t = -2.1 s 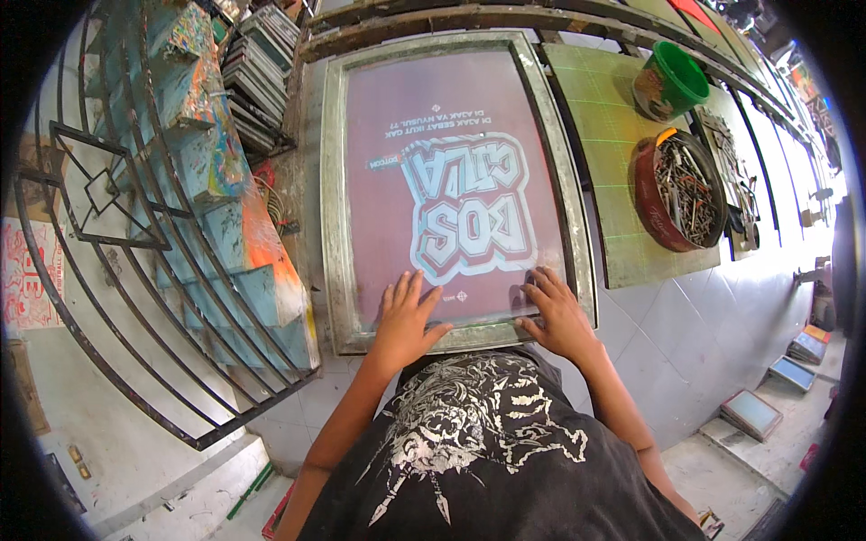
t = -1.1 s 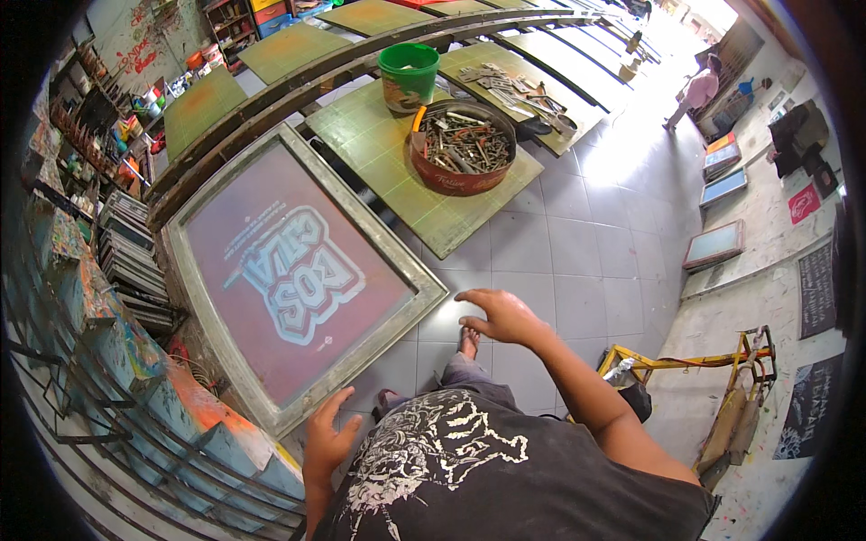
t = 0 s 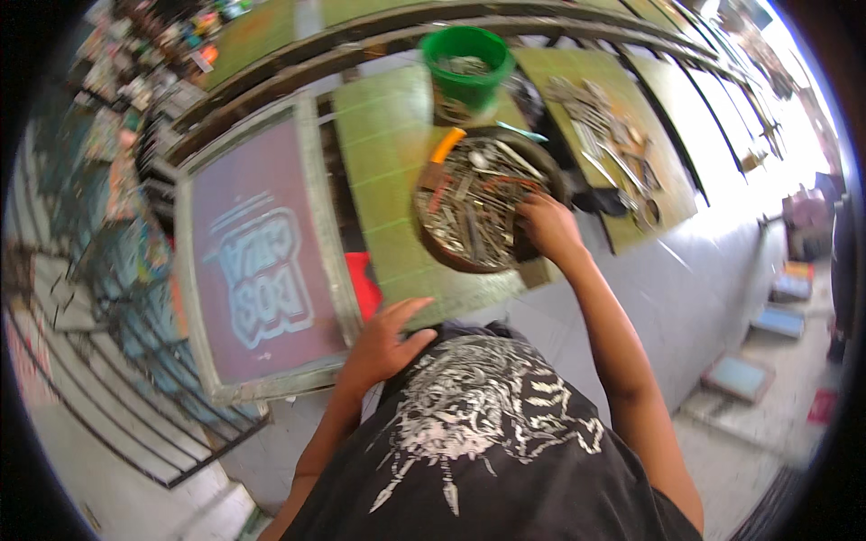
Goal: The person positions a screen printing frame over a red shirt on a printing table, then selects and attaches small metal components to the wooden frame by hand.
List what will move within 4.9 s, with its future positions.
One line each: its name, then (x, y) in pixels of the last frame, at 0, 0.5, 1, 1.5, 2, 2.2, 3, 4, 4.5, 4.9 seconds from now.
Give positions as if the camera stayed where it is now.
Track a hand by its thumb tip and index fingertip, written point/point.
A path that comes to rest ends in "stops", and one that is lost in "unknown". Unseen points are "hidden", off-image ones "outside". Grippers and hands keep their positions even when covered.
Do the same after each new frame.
slim metal bolt: hidden (539, 185) (474, 214) hidden hidden hidden (444, 163) (303, 94) stops
left hand: (430, 336)/(425, 301) (424, 289)/(414, 265) (460, 219)/(462, 213) (445, 226)/(441, 209) (444, 234)/(443, 215) (447, 234)/(444, 213) (442, 167)/(440, 172) (304, 94)/(301, 97) stops
right hand: (526, 222)/(523, 216) (545, 170)/(539, 172) (496, 202)/(494, 205) (472, 173)/(462, 155) (481, 161)/(479, 150) (513, 156)/(513, 146) (465, 153)/(459, 133) (512, 232)/(505, 209) stops

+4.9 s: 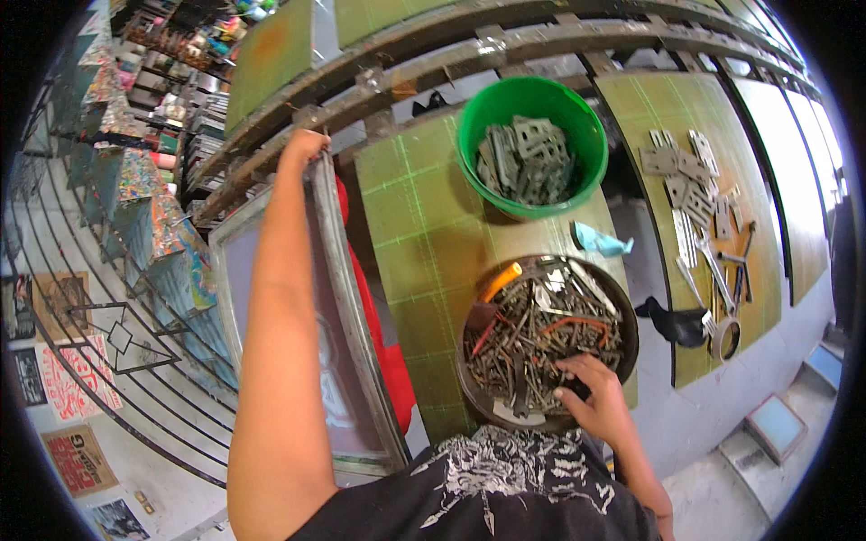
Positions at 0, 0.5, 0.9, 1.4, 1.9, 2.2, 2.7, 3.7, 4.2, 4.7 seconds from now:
slim metal bolt: (327, 142) (361, 164) (371, 168) (378, 166) stops
short metal bolt: hidden hidden hidden hidden (519, 404) (515, 419) (512, 423) (588, 377) hidden hidden
left hand: (330, 139)/(326, 147) (366, 155)/(357, 158) (367, 163)/(359, 166) (446, 346)/(443, 331) (502, 395)/(506, 392) (500, 411)/(503, 406) (496, 423)/(501, 418) (479, 426)/(481, 420) (505, 388)/(515, 381) (506, 390)/(505, 376)
right hand: (559, 393)/(562, 363) (559, 389)/(563, 361) (557, 352)/(566, 334) (534, 313)/(547, 309) (536, 420)/(539, 408) (535, 428)/(538, 416) (530, 437)/(532, 425) (589, 381)/(590, 372) (592, 370)/(592, 363) (585, 358)/(586, 342)

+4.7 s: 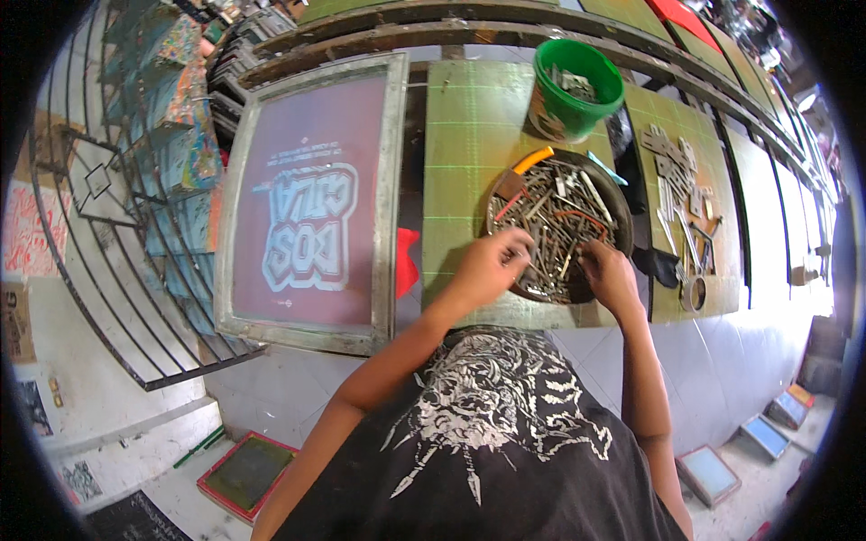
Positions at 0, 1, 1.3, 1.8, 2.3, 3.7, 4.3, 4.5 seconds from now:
long metal bolt with nut: hidden (438, 388) (376, 416) (270, 446) (202, 414) (208, 171) (275, 100) (276, 99)
left hand: (522, 258)/(524, 242) (428, 390)/(414, 379) (350, 416)/(344, 404) (261, 445)/(255, 439) (196, 417)/(190, 412) (205, 163)/(207, 164) (275, 94)/(278, 94) (277, 93)/(279, 94)
right hand: (584, 262)/(586, 249) (460, 380)/(465, 383) (391, 429)/(390, 414) (272, 447)/(282, 443) (205, 418)/(212, 413) (206, 188)/(203, 195) (243, 162)/(243, 167) (244, 152)/(244, 157)

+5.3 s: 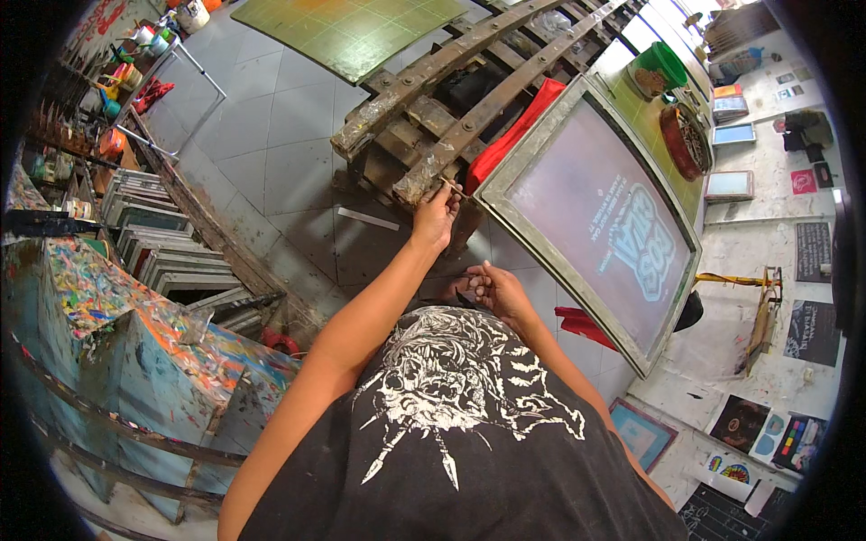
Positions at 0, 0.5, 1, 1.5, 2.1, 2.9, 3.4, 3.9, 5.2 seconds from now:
wooden screen printing frame: (602, 216) (602, 216) (602, 216) (602, 216) (605, 226) (666, 202) (740, 126) (819, 310) (756, 251)
long metal bolt with nut: (455, 188) (456, 198) (551, 243) (639, 294) (657, 315) (683, 320) (694, 297) (719, 304) (729, 236)
left hand: (445, 183)/(450, 182) (443, 185)/(449, 185) (497, 262)/(504, 253) (490, 242)/(477, 220) (488, 193)/(474, 191) (571, 180)/(528, 159) unknown
right hand: (485, 261)/(469, 272) (493, 275)/(487, 274) (497, 264)/(506, 240) (663, 282)/(653, 281) (670, 308)/(666, 306) (697, 317)/(693, 315) (708, 289)/(704, 287) (731, 295)/(728, 293) (736, 232)/(734, 230)

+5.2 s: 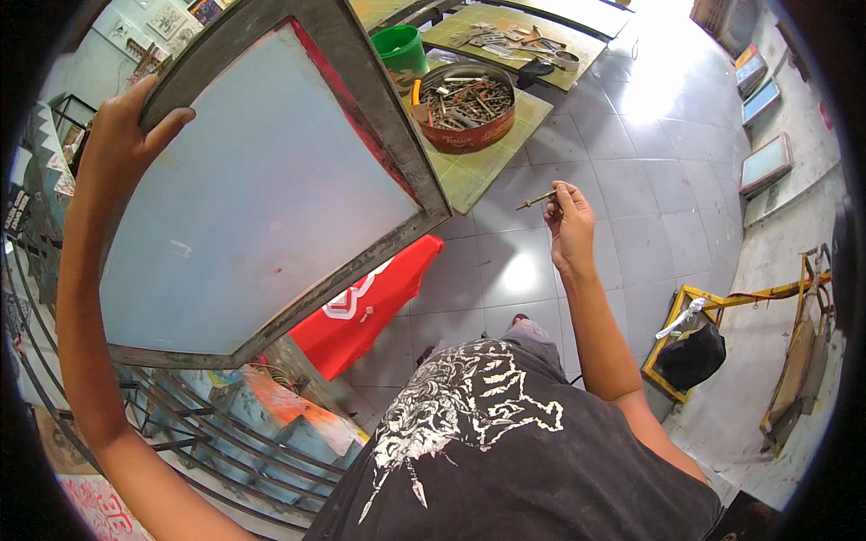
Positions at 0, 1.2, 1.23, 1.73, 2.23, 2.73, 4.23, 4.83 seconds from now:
wooden screen printing frame: (257, 210) (346, 132) (344, 132) (332, 128) (373, 103) (378, 101) (409, 67) (408, 57)
long metal bolt with nut: (537, 200) outside outside outside outside outside outside (416, 1)
left hand: (189, 112)/(167, 97) (257, 146)/(221, 116) (258, 147)/(221, 118) (254, 139)/(221, 106) (381, 8)/(337, 21) outside/(329, 22) outside/(332, 31) outside/(333, 25)
right hand: (560, 185)/(554, 184) outside outside outside outside outside outside outside

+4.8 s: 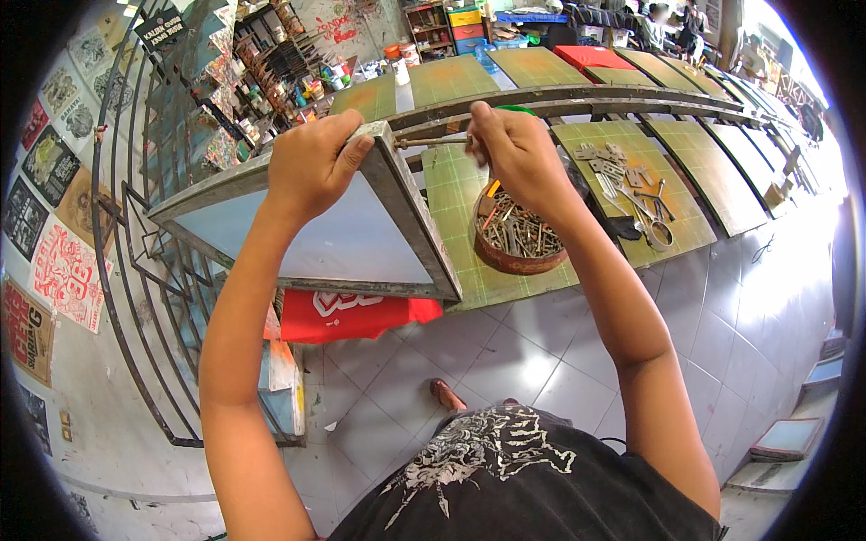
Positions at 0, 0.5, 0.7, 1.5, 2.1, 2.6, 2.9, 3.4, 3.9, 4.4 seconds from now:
wooden screen printing frame: (322, 230) (320, 230) (324, 228) (318, 234) (319, 236) (321, 236) (322, 237) (319, 236) (320, 236) (337, 220)
long metal bolt with nut: (433, 141) (427, 139) (434, 138) (429, 132) (430, 135) (432, 134) (429, 135) (428, 132) (436, 129) (416, 134)
right hand: (466, 125)/(474, 143) (451, 135)/(467, 142) (457, 128)/(468, 145) (461, 116)/(479, 132) (462, 127)/(474, 141) (458, 120)/(475, 143) (452, 124)/(470, 144) (455, 128)/(470, 133) (484, 108)/(488, 131) (505, 214)/(514, 216)

